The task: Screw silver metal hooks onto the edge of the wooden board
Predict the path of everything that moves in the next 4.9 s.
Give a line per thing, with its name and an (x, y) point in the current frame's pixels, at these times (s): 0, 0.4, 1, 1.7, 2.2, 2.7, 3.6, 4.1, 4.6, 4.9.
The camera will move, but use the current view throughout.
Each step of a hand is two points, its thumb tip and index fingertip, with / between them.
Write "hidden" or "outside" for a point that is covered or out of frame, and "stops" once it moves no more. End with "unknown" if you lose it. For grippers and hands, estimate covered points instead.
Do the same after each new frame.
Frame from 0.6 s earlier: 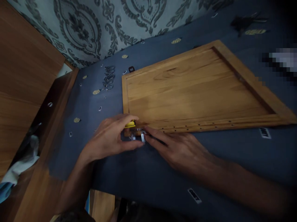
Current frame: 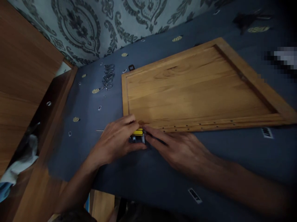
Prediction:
yellow and black screwdriver: (136, 132) (135, 131) (136, 131) (89, 113) (106, 119) (116, 122) (120, 123) (120, 124) (118, 125) (120, 120)
left hand: (145, 145)/(139, 132) (145, 144)/(141, 132) (145, 145)/(138, 134) (87, 100)/(105, 106) (104, 112)/(113, 114) (120, 119)/(126, 119) (130, 121)/(129, 121) (135, 123)/(129, 121) (129, 122)/(128, 108) (134, 121)/(125, 103)
right hand: (160, 137)/(145, 136) (163, 135)/(151, 134) (160, 135)/(146, 136) stops

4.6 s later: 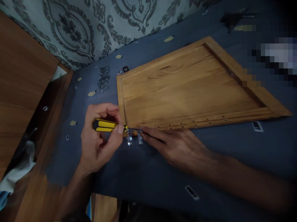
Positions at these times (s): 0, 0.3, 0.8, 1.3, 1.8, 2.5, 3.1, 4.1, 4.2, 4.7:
yellow and black screwdriver: (111, 126) (112, 122) (119, 115) (117, 115) (117, 117) (120, 117) (120, 113) (113, 112) (112, 113) (112, 123)
left hand: (123, 123)/(120, 110) (127, 121)/(116, 104) (134, 120)/(128, 103) (137, 124)/(118, 95) (133, 123)/(117, 98) (130, 123)/(121, 96) (132, 115)/(121, 91) (127, 117)/(109, 94) (125, 117)/(108, 96) (127, 125)/(108, 105)

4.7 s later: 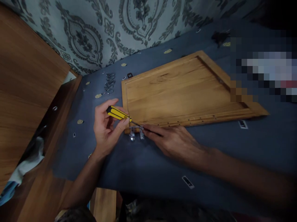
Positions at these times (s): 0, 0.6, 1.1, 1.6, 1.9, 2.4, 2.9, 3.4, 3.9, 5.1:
yellow and black screwdriver: (121, 115) (120, 115) (121, 113) (122, 113) (122, 113) (121, 111) (121, 110) (122, 113) (125, 116) (128, 118)
left hand: (132, 118)/(118, 101) (133, 122)/(116, 98) (132, 121)/(116, 95) (132, 120)/(117, 102) (134, 122)/(120, 100) (134, 119)/(121, 98) (133, 117)/(119, 98) (136, 120)/(121, 98) (137, 121)/(125, 100) (139, 124)/(131, 102)

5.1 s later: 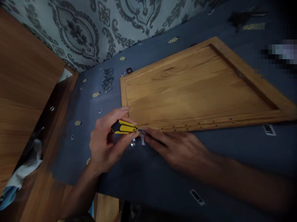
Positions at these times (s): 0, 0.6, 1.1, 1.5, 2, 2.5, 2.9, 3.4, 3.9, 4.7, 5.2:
yellow and black screwdriver: (125, 128) (125, 127) (129, 123) (128, 121) (128, 118) (128, 120) (127, 119) (89, 109) (132, 144) (133, 142) (128, 136)
left hand: (139, 132)/(127, 109) (139, 132)/(128, 107) (139, 131)/(132, 101) (140, 129)/(134, 104) (135, 128)/(128, 98) (138, 128)/(132, 101) (133, 128)/(132, 96) (111, 113)/(93, 88) (142, 147)/(141, 128) (143, 146)/(144, 130) unknown
right hand: (159, 139)/(143, 136) (161, 139)/(142, 135) (164, 138)/(141, 135) (162, 137)/(140, 135) (163, 139)/(144, 138) (163, 139)/(142, 136) (161, 139)/(142, 137) (164, 138)/(144, 137) (163, 139)/(144, 137) (163, 139)/(144, 137) (165, 137)/(143, 136)

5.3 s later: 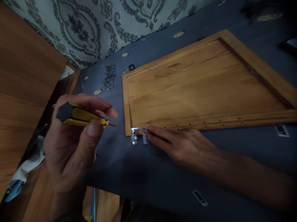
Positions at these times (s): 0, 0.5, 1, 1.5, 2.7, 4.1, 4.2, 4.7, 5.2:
yellow and black screwdriver: (128, 133) (116, 120) (122, 119) (122, 120) (125, 119) (127, 115) (125, 114) (117, 118) (119, 118)
right hand: (168, 136)/(145, 134) (167, 136)/(147, 135) (165, 136)/(144, 133) (164, 136)/(144, 134) stops

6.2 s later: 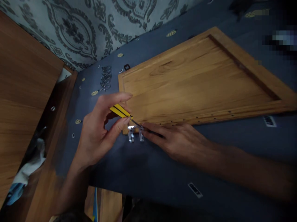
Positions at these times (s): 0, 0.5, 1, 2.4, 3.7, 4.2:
yellow and black screwdriver: (122, 112) (120, 113) (121, 115) (114, 116) (126, 114) (127, 114)
left hand: (130, 119)/(133, 97) (130, 115)/(127, 98) (130, 118)/(127, 101) (126, 116)/(115, 99) (134, 118)/(136, 101) (133, 119)/(138, 103)

